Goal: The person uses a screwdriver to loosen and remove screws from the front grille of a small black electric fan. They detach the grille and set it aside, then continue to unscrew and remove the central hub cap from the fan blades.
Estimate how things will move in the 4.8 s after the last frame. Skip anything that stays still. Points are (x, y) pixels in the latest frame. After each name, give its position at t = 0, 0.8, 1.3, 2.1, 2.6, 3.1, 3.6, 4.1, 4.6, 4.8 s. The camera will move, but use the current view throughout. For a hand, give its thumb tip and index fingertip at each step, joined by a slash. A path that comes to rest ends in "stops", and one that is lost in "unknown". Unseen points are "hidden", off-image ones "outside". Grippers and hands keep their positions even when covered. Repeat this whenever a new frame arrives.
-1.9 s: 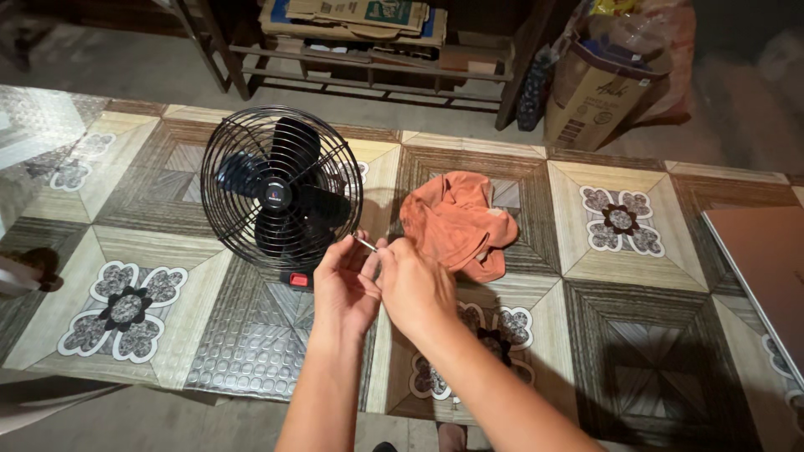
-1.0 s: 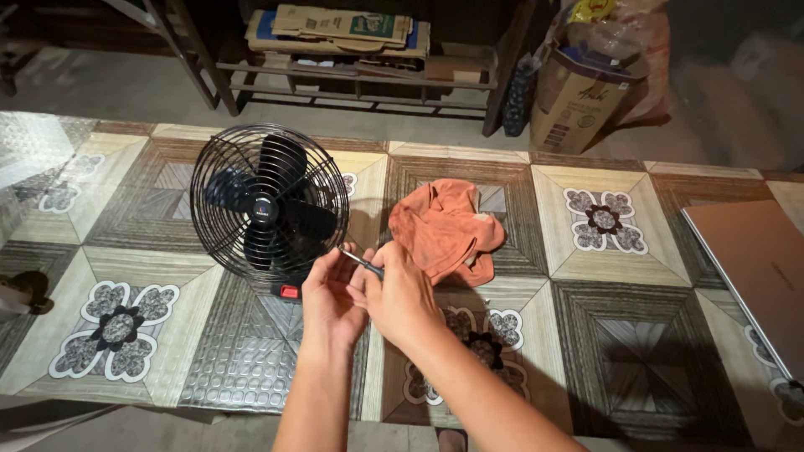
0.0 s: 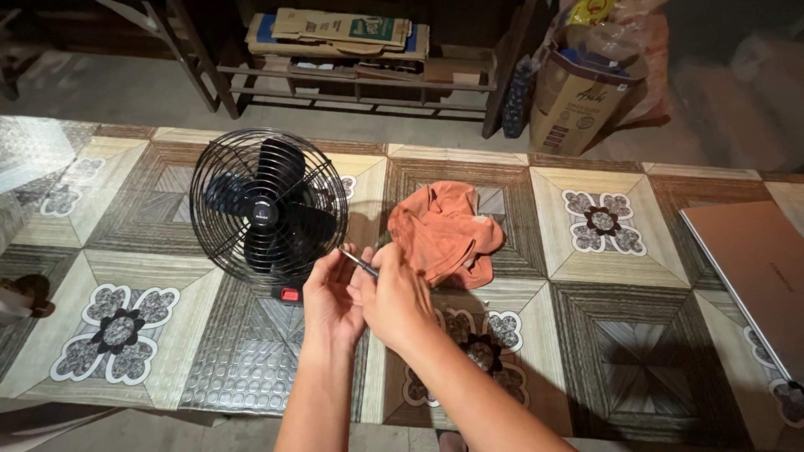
right hand: (364, 271)/(381, 265) (364, 269)/(375, 273) (361, 272)/(378, 265) (359, 271)/(376, 271) (363, 269)/(374, 271) (371, 265)/(374, 255) (372, 269)/(381, 272) (367, 272)/(374, 281) (371, 271)/(374, 272) (361, 262)/(358, 277)

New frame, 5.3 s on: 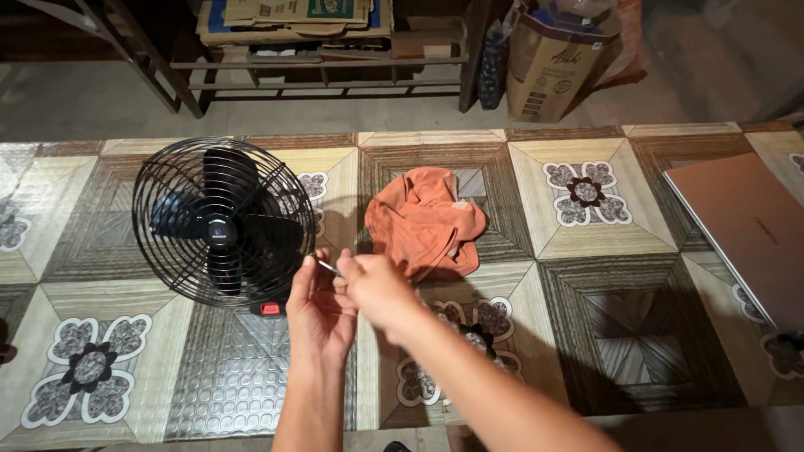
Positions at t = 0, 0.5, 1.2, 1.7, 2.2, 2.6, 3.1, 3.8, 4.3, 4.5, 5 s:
small black electric fan: (225, 227) (220, 231) (241, 225) (240, 224) (239, 224) (240, 224) (221, 228) stops
small dark-handled screwdriver: (332, 269) (351, 276) (303, 240) (312, 244) (326, 243) (337, 242) (354, 241) (330, 237) (330, 239) (323, 239) (337, 240)
left hand: (307, 263)/(321, 259) (280, 309)/(291, 305) (192, 154)/(172, 134) (192, 157)/(178, 137) (151, 155)/(175, 135) (158, 157)/(163, 134) (297, 255)/(324, 245) (305, 244)/(317, 234) (305, 246)/(316, 236) (303, 244)/(314, 235) (298, 251)/(315, 236)
right hand: (339, 265)/(340, 283) (333, 277)/(338, 266) (312, 265)/(304, 232) (317, 247)/(310, 227) (320, 246)/(322, 221) (329, 249)/(332, 226) (357, 247)/(356, 240) (343, 244)/(340, 234) (340, 245)/(346, 236) (339, 241)/(342, 238) (339, 244)/(349, 233)

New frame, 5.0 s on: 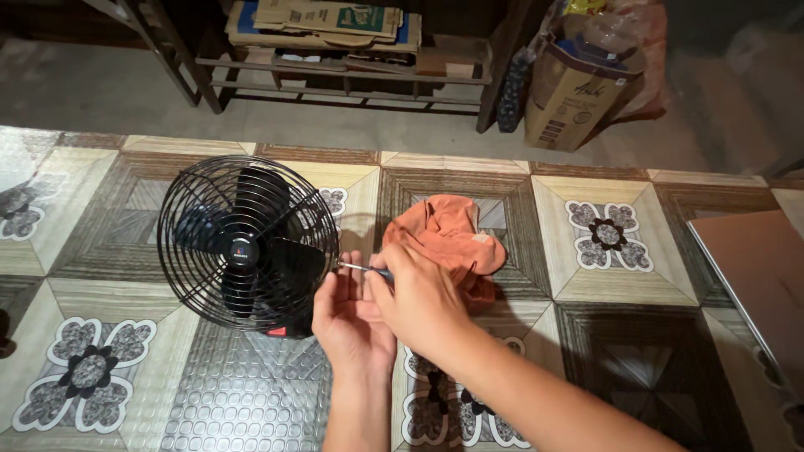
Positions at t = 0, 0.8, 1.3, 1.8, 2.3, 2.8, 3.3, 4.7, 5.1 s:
small black electric fan: (247, 246) (247, 243) (248, 245) (252, 241) (256, 243) (259, 240) (254, 242) (276, 253) (283, 258)
small dark-handled screwdriver: (369, 270) (357, 265) (360, 261) (371, 263) (367, 261) (373, 259) (365, 260) (364, 198) (292, 161)
left hand: (326, 276)/(343, 259) (333, 265)/(345, 256) (335, 265)/(347, 256) (337, 265)/(352, 253) (339, 266)/(353, 257) (339, 267)/(352, 255) (337, 269)/(350, 258) (202, 311)/(196, 299) (322, 332)/(303, 338)
right hand: (371, 274)/(381, 263) (366, 270)/(374, 283) (376, 269)/(373, 259) (377, 272)/(382, 266) (376, 267)/(381, 263) (377, 265)/(385, 254) (377, 267)/(376, 258) (350, 206)/(349, 202) (278, 170)/(283, 171)

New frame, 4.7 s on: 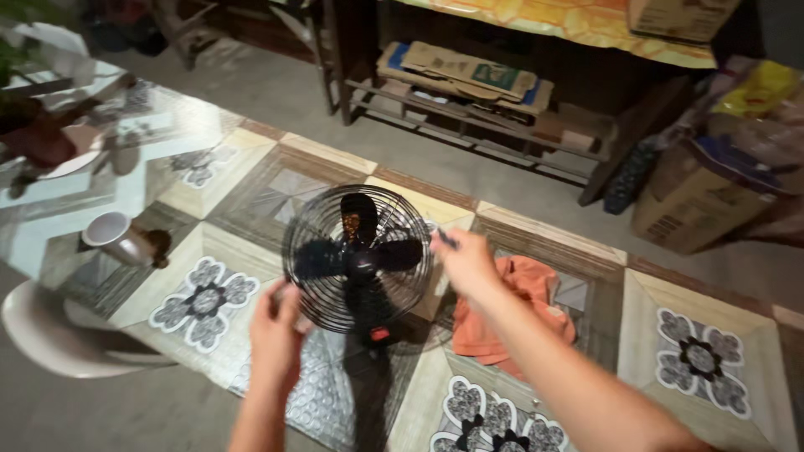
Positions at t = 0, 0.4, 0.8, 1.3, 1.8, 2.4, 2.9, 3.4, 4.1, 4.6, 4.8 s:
small black electric fan: (359, 262) (364, 269) (356, 266) (357, 267) (348, 283) (326, 303) (323, 303) (326, 302) (325, 297) stops
small dark-handled screwdriver: (446, 239) (396, 191) (483, 230) (569, 409) (546, 416) (399, 372) (382, 379) (393, 369) (377, 366) (368, 361) (375, 361)
left hand: (292, 290)/(290, 278) (374, 342)/(358, 341) (370, 340)/(363, 337) (385, 341)/(383, 340) (372, 363)/(371, 356) (350, 377)/(353, 366) (339, 377)/(348, 368) (351, 378)/(358, 371) (341, 379)/(343, 354) (351, 381)/(353, 352) (352, 384)/(356, 352)
right hand: (432, 241)/(432, 238) (383, 195)/(386, 196) (474, 236)/(474, 239) (552, 414)/(557, 409) (532, 421)/(542, 413) (370, 372)/(378, 362) (354, 382)/(362, 373) (368, 380)/(370, 375) (352, 361)/(362, 356) (351, 359)/(363, 351) (360, 360)/(373, 352)

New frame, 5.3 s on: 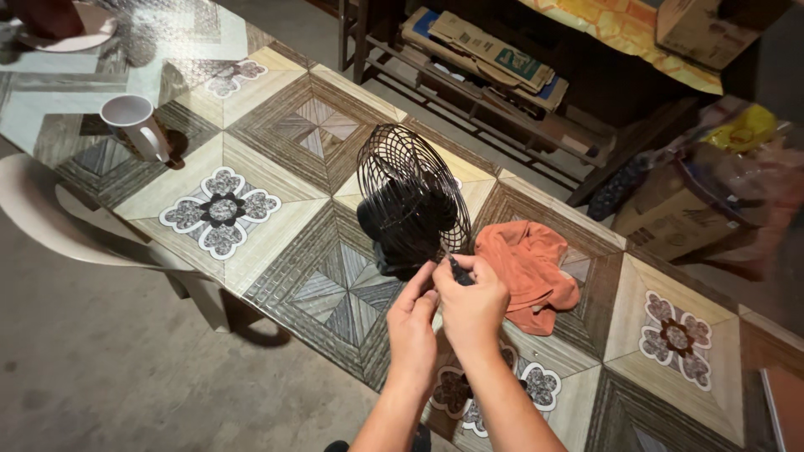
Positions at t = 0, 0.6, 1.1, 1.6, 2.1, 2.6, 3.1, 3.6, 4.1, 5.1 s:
small dark-handled screwdriver: (457, 270) (465, 277) (472, 269) (466, 273) (470, 274) (470, 278) (465, 282) (451, 274) (444, 276) (470, 254)
left hand: (431, 292)/(433, 265) (435, 290)/(438, 267) (434, 291)/(436, 263) (434, 290)/(436, 262) (433, 291)/(434, 262) (434, 289)/(436, 263) (430, 291)/(436, 267) (425, 292)/(430, 269) (425, 277)/(437, 271) (457, 251)/(472, 239)
right hand: (444, 260)/(451, 261) (447, 269)/(453, 264) (452, 265)/(448, 264) (450, 261)/(455, 265) (451, 265)/(449, 262) (450, 263)/(449, 267) (448, 263)/(454, 265) (438, 271)/(450, 264) (441, 274)/(449, 263) (467, 245)/(471, 231)

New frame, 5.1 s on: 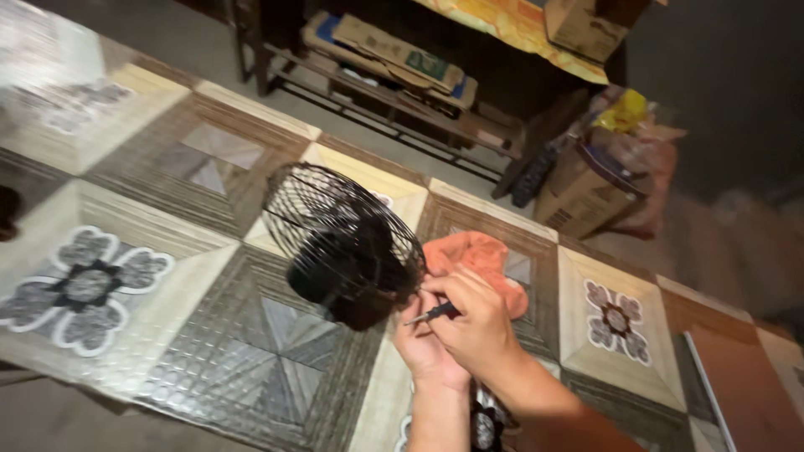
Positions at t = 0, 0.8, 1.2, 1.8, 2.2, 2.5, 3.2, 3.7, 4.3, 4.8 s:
small black electric fan: (343, 249) (355, 243) (365, 255) (368, 274) (366, 276) (365, 277) (357, 269) (360, 270) (359, 269) (354, 265)
small dark-handled screwdriver: (435, 313) (537, 339) (529, 384) (523, 392) (533, 353) (505, 367) (344, 450) (381, 421) (466, 397) (484, 338)
tiny metal nut: hidden (507, 373) (507, 373) (502, 355) (497, 335) hidden hidden hidden hidden (446, 313)
left hand: (413, 298)/(427, 281) (422, 302)/(428, 294) (434, 298)/(438, 287) (437, 307)/(443, 296) (435, 306)/(443, 298) (435, 306)/(445, 300) (431, 306)/(439, 297) stops
right hand: (429, 301)/(430, 285) (526, 333)/(520, 330) (515, 386)/(517, 370) (513, 389)/(515, 379) (507, 351)/(502, 337) (488, 357)/(490, 357) (407, 341)/(407, 327) (398, 362)/(390, 357) (457, 394)/(463, 389) (463, 331)/(460, 320)

